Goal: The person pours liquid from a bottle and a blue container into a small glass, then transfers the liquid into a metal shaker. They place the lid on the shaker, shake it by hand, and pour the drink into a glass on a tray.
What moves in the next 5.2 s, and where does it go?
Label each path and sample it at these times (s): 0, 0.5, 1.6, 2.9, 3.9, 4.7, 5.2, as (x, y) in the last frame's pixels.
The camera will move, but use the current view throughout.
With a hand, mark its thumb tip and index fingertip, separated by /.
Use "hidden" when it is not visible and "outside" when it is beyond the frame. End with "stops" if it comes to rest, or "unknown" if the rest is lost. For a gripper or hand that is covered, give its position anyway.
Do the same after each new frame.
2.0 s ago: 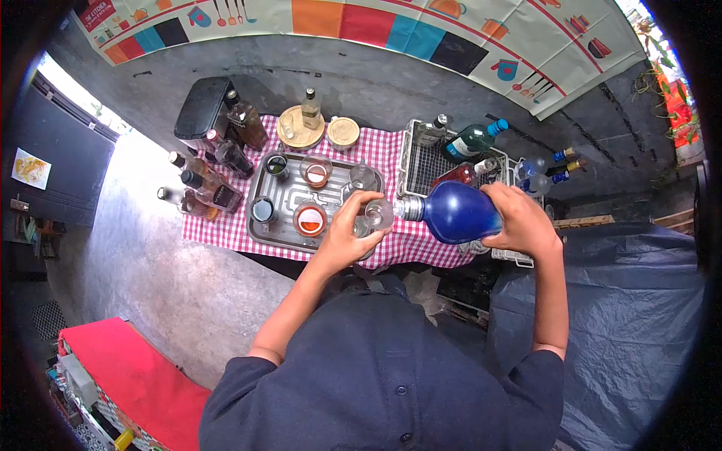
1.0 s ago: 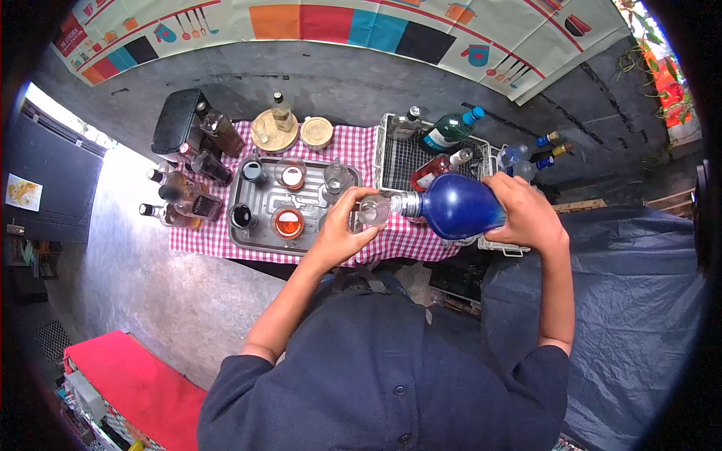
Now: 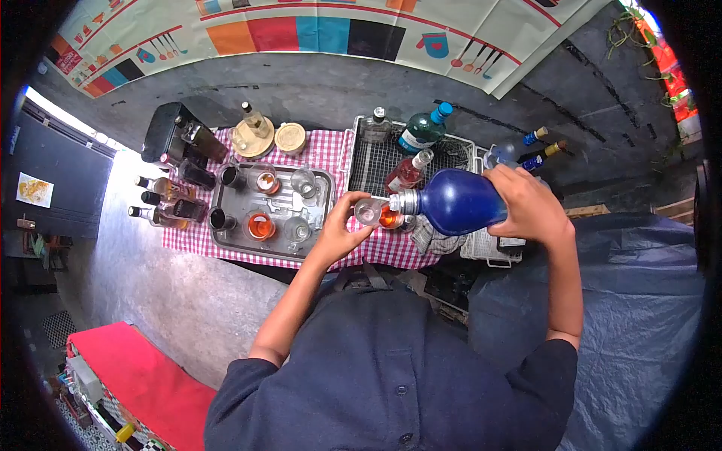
blue liquor bottle: (460, 202) (476, 199) (495, 206) (495, 216) (488, 219) (478, 175) (458, 174)
clear shot glass: (368, 211) (385, 213) (426, 223) (426, 228) (418, 228) (406, 222) (391, 225)
left hand: (374, 226)/(367, 196) (392, 226)/(384, 198) (435, 237)/(426, 205) (435, 242)/(427, 212) (431, 246)/(420, 211) (418, 235)/(404, 206) (405, 237)/(388, 211)
right hand: (493, 226)/(488, 181) (508, 221)/(501, 178) (522, 221)/(516, 186) (522, 230)/(518, 198) (514, 234)/(508, 200) (468, 194)/(473, 175) (444, 188)/(451, 178)

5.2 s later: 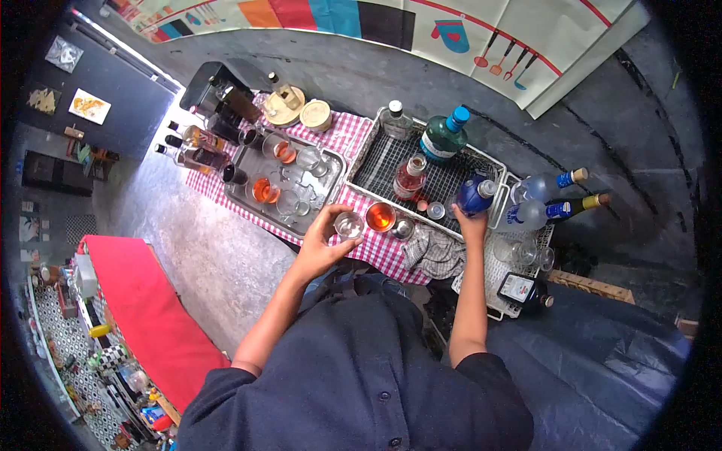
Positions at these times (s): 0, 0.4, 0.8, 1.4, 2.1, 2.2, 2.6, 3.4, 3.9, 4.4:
blue liquor bottle: (473, 196) (472, 203) (472, 202) (472, 202) (472, 202) (472, 202) (472, 202) (471, 204) (472, 200) (502, 188)
clear shot glass: (349, 225) (355, 221) (353, 221) (360, 216) (370, 211) (370, 212) (368, 213) (347, 212) (365, 216) (352, 206)
left hand: (359, 243)/(351, 210) (363, 238)/(358, 205) (358, 238)/(360, 210) (361, 229)/(368, 207) (370, 226)/(374, 201) (370, 226)/(375, 201) (368, 227)/(375, 200) (356, 226)/(350, 201) (370, 231)/(367, 203) (355, 227)/(357, 192)
right hand: (452, 206)/(465, 199) (453, 213)/(466, 203) (445, 246)/(472, 233) (405, 247)/(437, 242) unknown

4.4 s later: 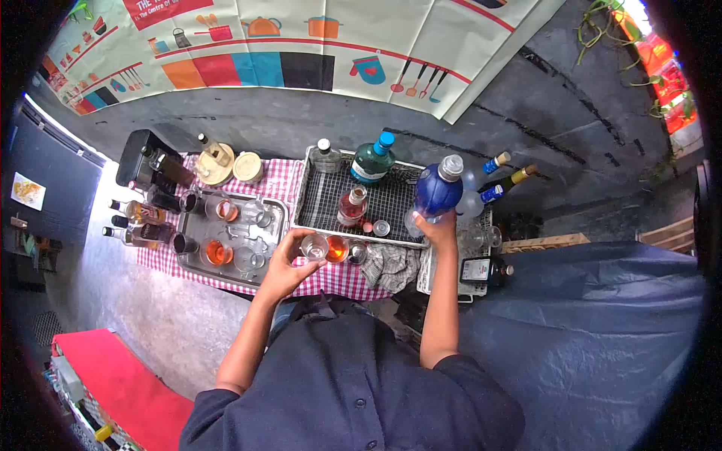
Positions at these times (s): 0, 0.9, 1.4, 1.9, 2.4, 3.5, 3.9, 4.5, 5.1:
blue liquor bottle: (438, 192) (331, 249) (298, 260) (285, 264) (281, 263) (275, 260) (281, 260) (311, 250) (350, 245)
clear shot glass: (314, 247) (240, 242) (224, 249) (216, 250) (216, 251) (218, 250) (220, 252) (244, 246) (279, 245)
left hand: (322, 265)/(314, 233) (247, 262)/(242, 226) (230, 268)/(226, 232) (221, 268)/(218, 235) (220, 269)/(217, 237) (222, 265)/(219, 236) (225, 267)/(222, 237) (248, 261)/(245, 229) (285, 260)/(278, 231)
right hand: (412, 214)/(429, 192) (355, 280)/(355, 235) (327, 291)/(322, 248) (315, 294)/(310, 250) (315, 295)/(305, 250) (310, 292)/(302, 247) (318, 292)/(309, 245) (353, 279)/(345, 233) (396, 271)/(392, 229)

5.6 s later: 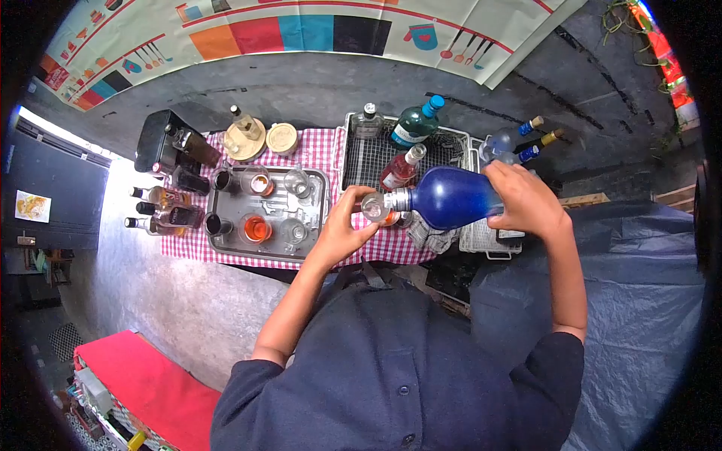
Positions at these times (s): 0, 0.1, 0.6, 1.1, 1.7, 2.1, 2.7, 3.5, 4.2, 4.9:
blue liquor bottle: (451, 198) (456, 197) (472, 195) (483, 189) (486, 166) (458, 156) (455, 163) stops
clear shot glass: (375, 206) (380, 206) (398, 204) (421, 199) (426, 210) (393, 220) (388, 221) (386, 211) (351, 213) (353, 210)
left hand: (381, 221)/(373, 192) (387, 221)/(378, 191) (403, 219)/(396, 189) (427, 216)/(415, 185) (434, 224)/(418, 193) (404, 231)/(387, 207) (397, 231)/(381, 212) (390, 220)/(375, 206) (353, 223)/(351, 201) (354, 220)/(353, 200)
right hand: (494, 218)/(493, 182) (498, 217)/(497, 181) (509, 213)/(508, 180) (513, 206)/(511, 175) (480, 193)/(482, 163) (446, 174)/(452, 165) (445, 183)/(452, 169) (411, 247)/(431, 218) (421, 224)/(428, 210) (403, 224)/(410, 206)

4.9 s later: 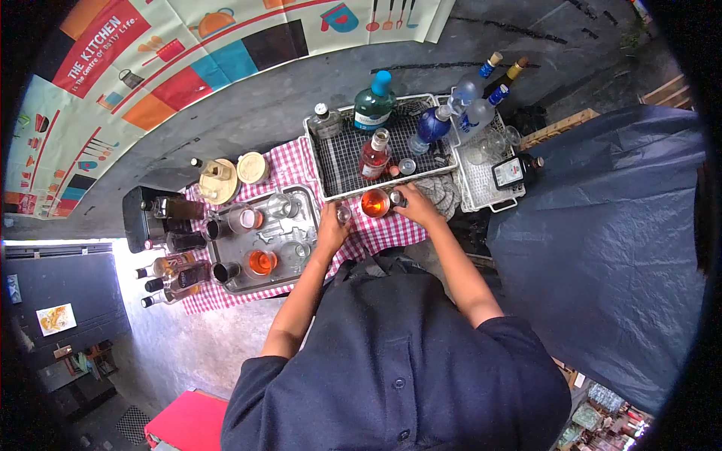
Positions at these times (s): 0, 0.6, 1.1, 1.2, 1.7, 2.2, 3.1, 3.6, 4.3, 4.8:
metal shaker cup: (375, 203) (375, 203) (375, 203) (375, 203) (380, 203) (386, 203) (333, 227) (288, 269) (315, 289) (376, 282)
metal shaker lid: (397, 198) (398, 199) (401, 196) (401, 195) (403, 188) (413, 176) (343, 199) (297, 246) (324, 266) (398, 253)
left hand: (347, 222)/(339, 204) (353, 220)/(344, 200) (367, 225)/(350, 198) (377, 225)/(357, 200) (392, 214)/(364, 196) (400, 210)/(371, 195) (361, 234)/(313, 193) (314, 284)/(278, 232) (326, 314)/(320, 220) (385, 308)/(381, 206)
right hand: (397, 208)/(397, 188) (398, 207)/(398, 191) (404, 200)/(405, 186) (404, 199)/(404, 186) (409, 192)/(405, 180) (421, 177)/(415, 169) (344, 231)/(334, 172) (293, 286)/(291, 220) (315, 312)/(319, 237) (390, 306)/(396, 222)

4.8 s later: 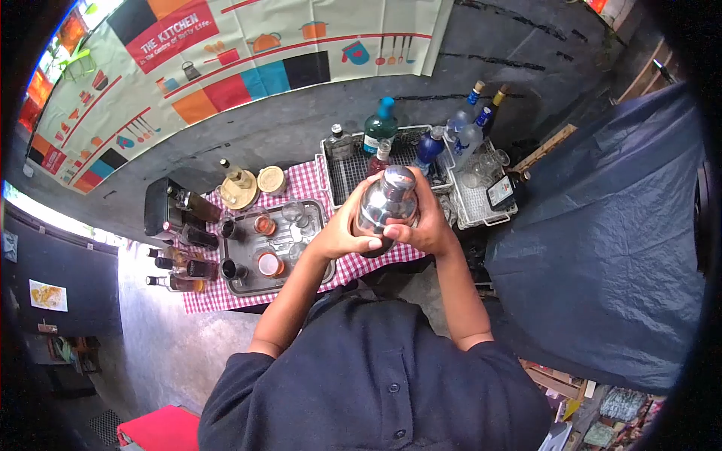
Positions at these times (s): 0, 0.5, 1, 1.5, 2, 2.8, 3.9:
metal shaker cup: (375, 225) (472, 231) (511, 270) (516, 272) (502, 256) (479, 241) (456, 235)
metal shaker lid: (391, 194) (490, 215) (532, 265) (535, 265) (521, 247) (499, 228) (478, 224)
left hand: (382, 244)/(381, 175) (468, 257)/(476, 190) (503, 294)/(522, 236) (506, 295)/(524, 237) (496, 279)/(501, 216) (481, 269)/(485, 198) (461, 264)/(451, 187)
right hand: (385, 232)/(390, 172) (488, 255)/(505, 191) (524, 280)/(540, 249) (526, 279)/(544, 251) (513, 260)/(526, 233) (496, 256)/(492, 211) (465, 250)/(466, 206)

